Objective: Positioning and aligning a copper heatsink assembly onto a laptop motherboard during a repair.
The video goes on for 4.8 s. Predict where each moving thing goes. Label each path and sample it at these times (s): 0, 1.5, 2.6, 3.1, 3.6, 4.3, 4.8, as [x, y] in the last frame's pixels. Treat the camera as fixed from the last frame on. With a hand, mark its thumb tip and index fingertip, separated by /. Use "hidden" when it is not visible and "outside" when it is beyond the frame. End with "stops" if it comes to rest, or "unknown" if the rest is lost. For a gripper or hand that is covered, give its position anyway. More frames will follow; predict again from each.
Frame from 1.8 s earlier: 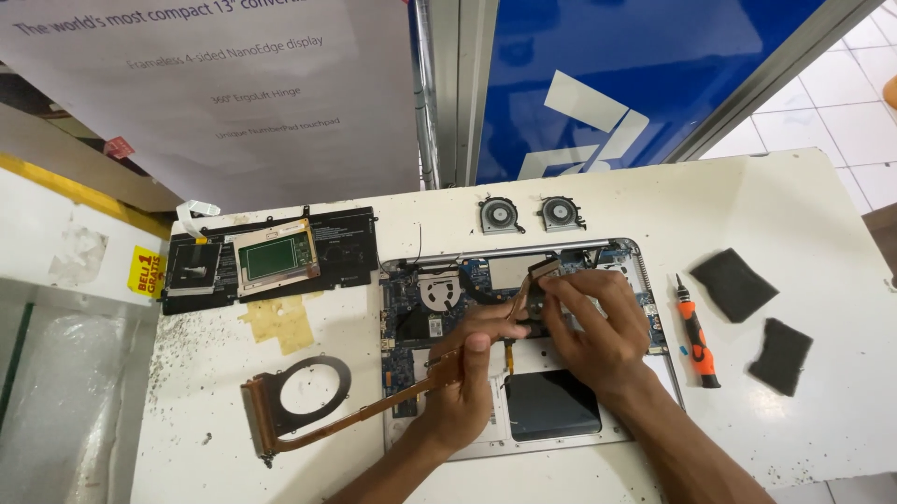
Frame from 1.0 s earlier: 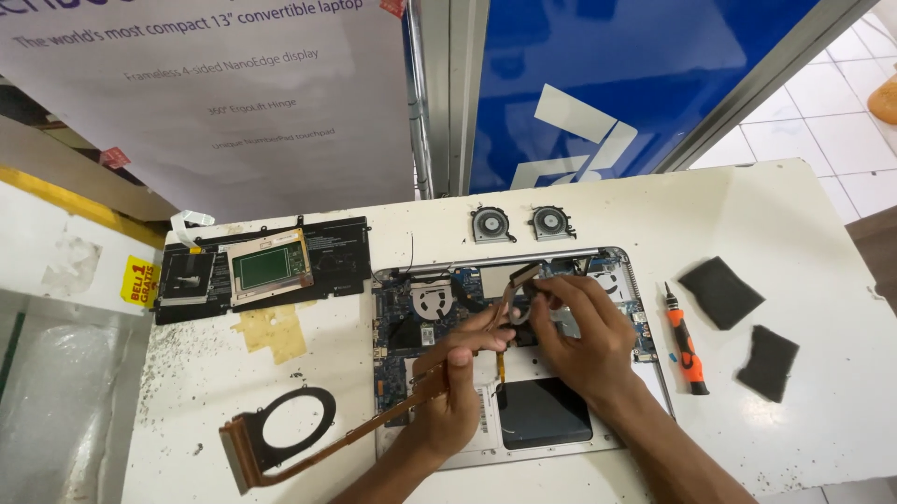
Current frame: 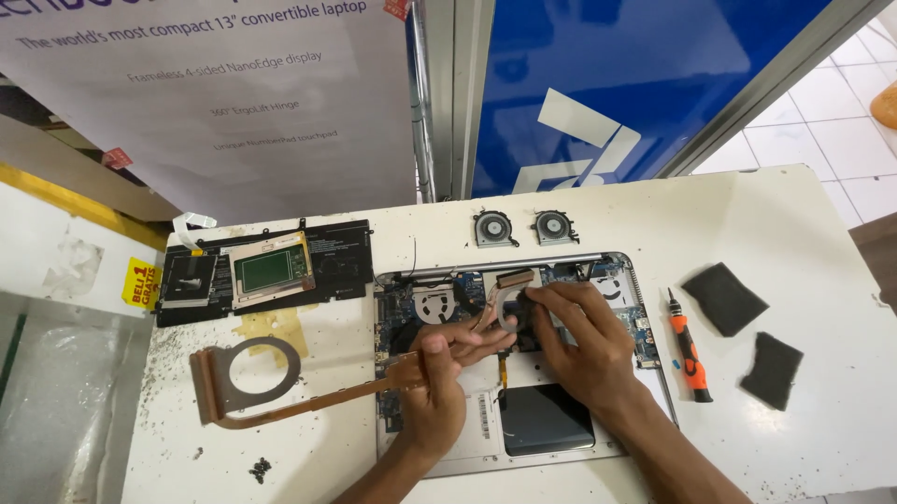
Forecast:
copper heatsink assembly: [405, 372] [393, 370] [380, 352] [373, 347] [380, 343] [405, 369] [426, 384]
small black sponge: [523, 311] [514, 332] [511, 325] [510, 327] [514, 336] [524, 327] [521, 315]
left hand: [441, 338]/[481, 342] [420, 337]/[460, 343] [409, 327]/[443, 345] [395, 318]/[440, 343] [403, 319]/[442, 352] [443, 338]/[478, 361] [456, 352]/[487, 363]
right hand: [539, 301]/[532, 290] [538, 325]/[520, 326] [551, 323]/[520, 333] [557, 328]/[523, 345] [538, 337]/[524, 347] [545, 316]/[533, 317] [539, 304]/[529, 299]

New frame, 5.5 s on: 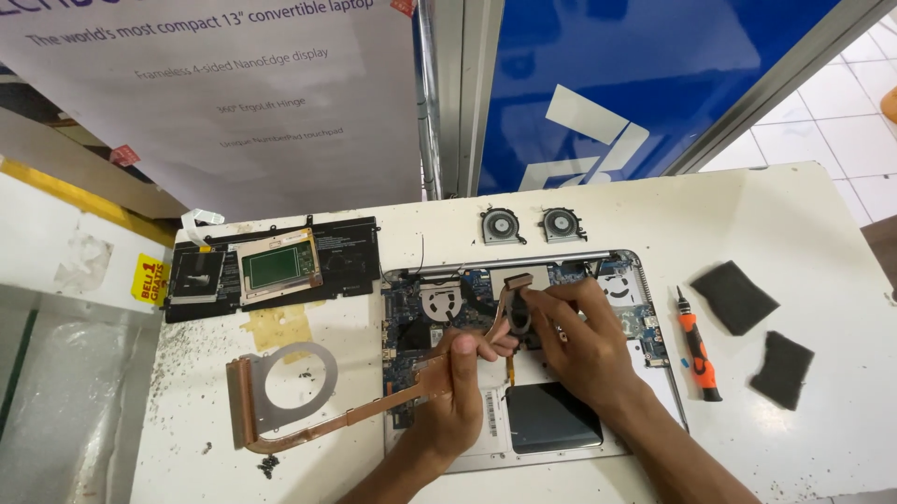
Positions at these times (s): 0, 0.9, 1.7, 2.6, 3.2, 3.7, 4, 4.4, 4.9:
copper heatsink assembly: [435, 375] [416, 368] [438, 390] [426, 381] [448, 372] [454, 376] [450, 373] stops
small black sponge: [520, 311] [510, 327] [518, 321] [524, 324] [529, 307] [533, 310] [529, 315] [522, 326] [524, 323]
left hand: [465, 343]/[494, 356] [443, 332]/[475, 341] [467, 351]/[497, 340] [457, 349]/[492, 343] [486, 337]/[522, 338] [492, 344]/[524, 345] [485, 342]/[516, 347] [476, 340]/[508, 348] [484, 346]/[515, 351]
right hand: [535, 305]/[530, 291] [519, 328]/[518, 321] [523, 321]/[523, 313] [539, 320]/[537, 316] [536, 305]/[533, 294] [541, 301]/[540, 296] [536, 307]/[535, 301] [533, 323]/[531, 315] [534, 316]/[532, 311]

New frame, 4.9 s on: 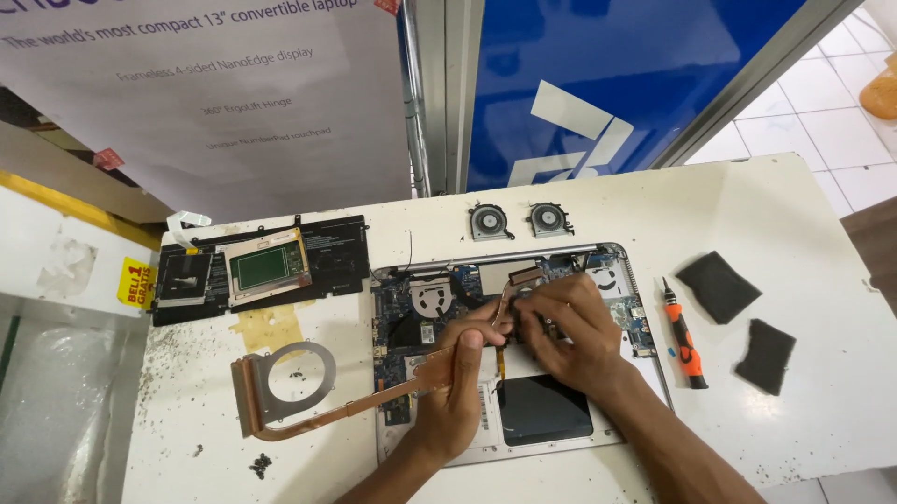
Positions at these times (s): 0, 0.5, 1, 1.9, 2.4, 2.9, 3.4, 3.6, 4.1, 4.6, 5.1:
copper heatsink assembly: [435, 371] [430, 371] [436, 369] [436, 379] [438, 376] [441, 377] [440, 385] [446, 386] [443, 387] [453, 383] [435, 374]
small black sponge: [513, 315] [520, 305] [520, 307] [521, 301] [524, 294] [520, 303] [528, 295] [519, 307] [527, 296] [522, 302] [537, 286]
right hand: [522, 308]/[520, 304] [533, 294]/[528, 287] [535, 293]/[521, 293] [539, 295]/[524, 287] [544, 281]/[531, 275] [540, 294]/[523, 291] [549, 280]/[536, 278] [530, 301]/[523, 295] [545, 280]/[537, 281] [540, 294]/[529, 291] [544, 286]/[546, 273]

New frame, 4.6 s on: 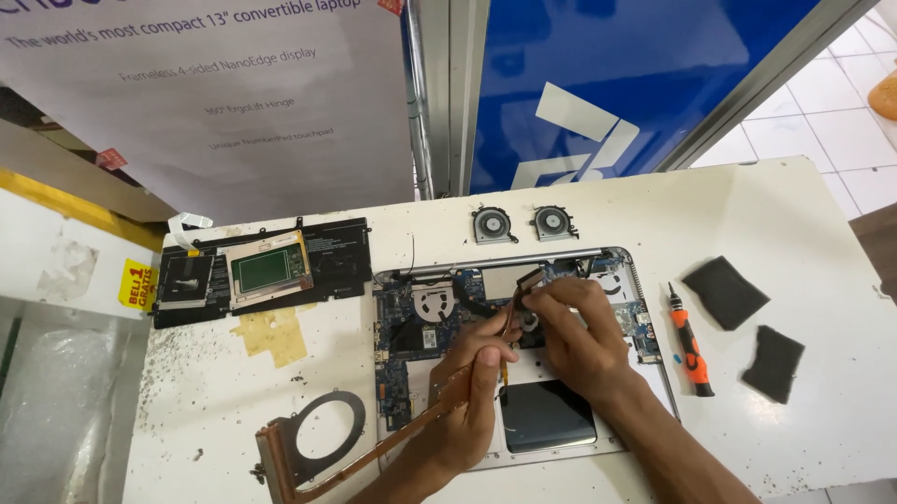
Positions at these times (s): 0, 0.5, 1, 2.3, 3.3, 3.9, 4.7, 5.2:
copper heatsink assembly: [455, 391] [437, 381] [441, 380] [431, 387] [439, 391] [416, 374] [426, 383] [417, 386]
small black sponge: [526, 308] [541, 292] [530, 304] [528, 305] [521, 314] [507, 325] stops
left hand: [490, 354]/[516, 356] [469, 342]/[500, 343] [477, 346]/[508, 350] [468, 352]/[497, 356] [475, 353]/[507, 356] [446, 339]/[477, 344] [456, 344]/[484, 348] [448, 346]/[479, 344]
right hand: [545, 301]/[533, 297] [548, 291]/[551, 278] [555, 290]/[538, 289] [551, 292]/[531, 292] [531, 307]/[526, 303] [523, 320]/[513, 312] [528, 320]/[511, 314] [532, 321]/[512, 317]

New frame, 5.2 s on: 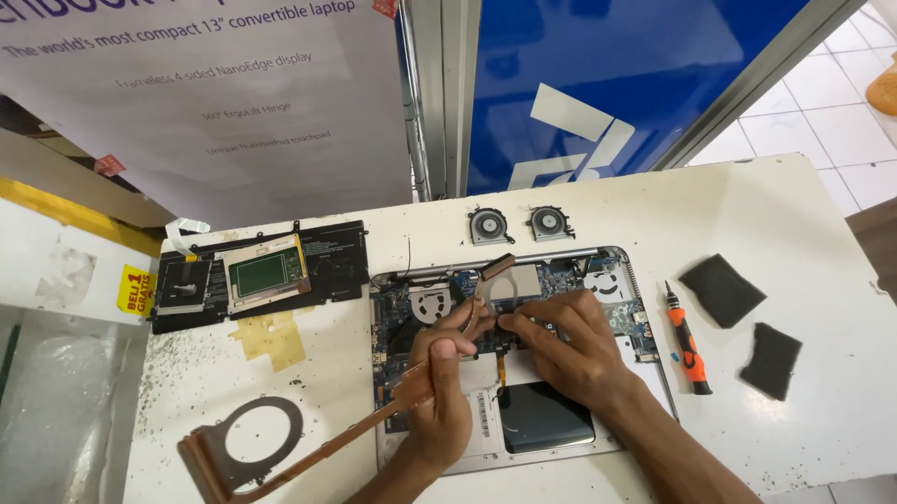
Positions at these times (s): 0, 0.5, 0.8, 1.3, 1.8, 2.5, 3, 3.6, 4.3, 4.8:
copper heatsink assembly: [413, 388] [414, 396] [405, 390] [398, 382] [387, 381] [390, 384] [413, 390] stops
small black sponge: [502, 330] [509, 327] [505, 326] [505, 329] [509, 324] [510, 324] [521, 312] [517, 313] [512, 323] [521, 314]
left hand: [444, 347]/[475, 345] [446, 356]/[477, 349] [436, 349]/[468, 346] [429, 343]/[459, 344] [418, 341]/[446, 342] [421, 342]/[453, 345] [450, 342]/[454, 283] [461, 343]/[463, 289] stops
right hand: [527, 322]/[507, 317] [535, 313]/[514, 315] [531, 315]/[509, 314] [522, 322]/[506, 318] [540, 310]/[513, 312] [537, 311]/[515, 312] [544, 298]/[527, 298] [533, 304]/[521, 303] [537, 312]/[517, 311] [545, 300]/[525, 301]

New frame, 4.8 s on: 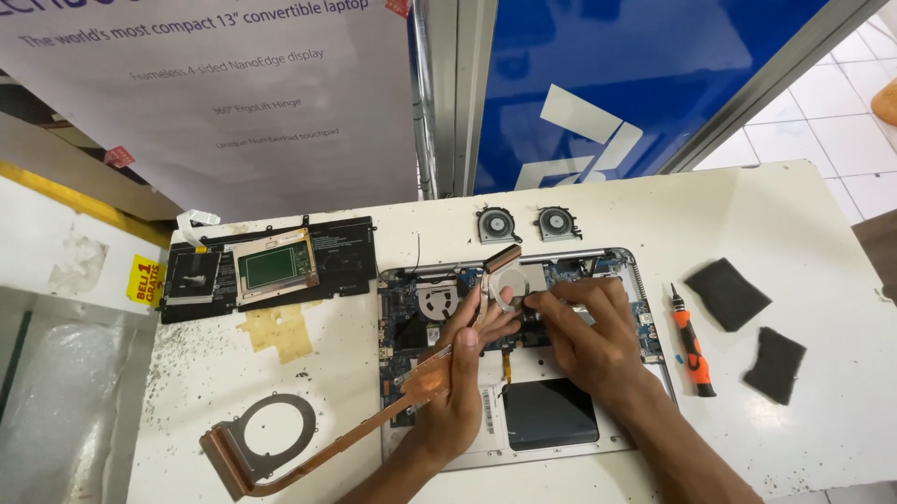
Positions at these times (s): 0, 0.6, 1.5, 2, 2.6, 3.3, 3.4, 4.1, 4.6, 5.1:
left hand: [471, 338]/[476, 284] [474, 337]/[475, 282] [472, 338]/[475, 284] [469, 334]/[471, 281] [454, 329]/[458, 276] [471, 337]/[473, 282] [466, 330]/[471, 279] stops

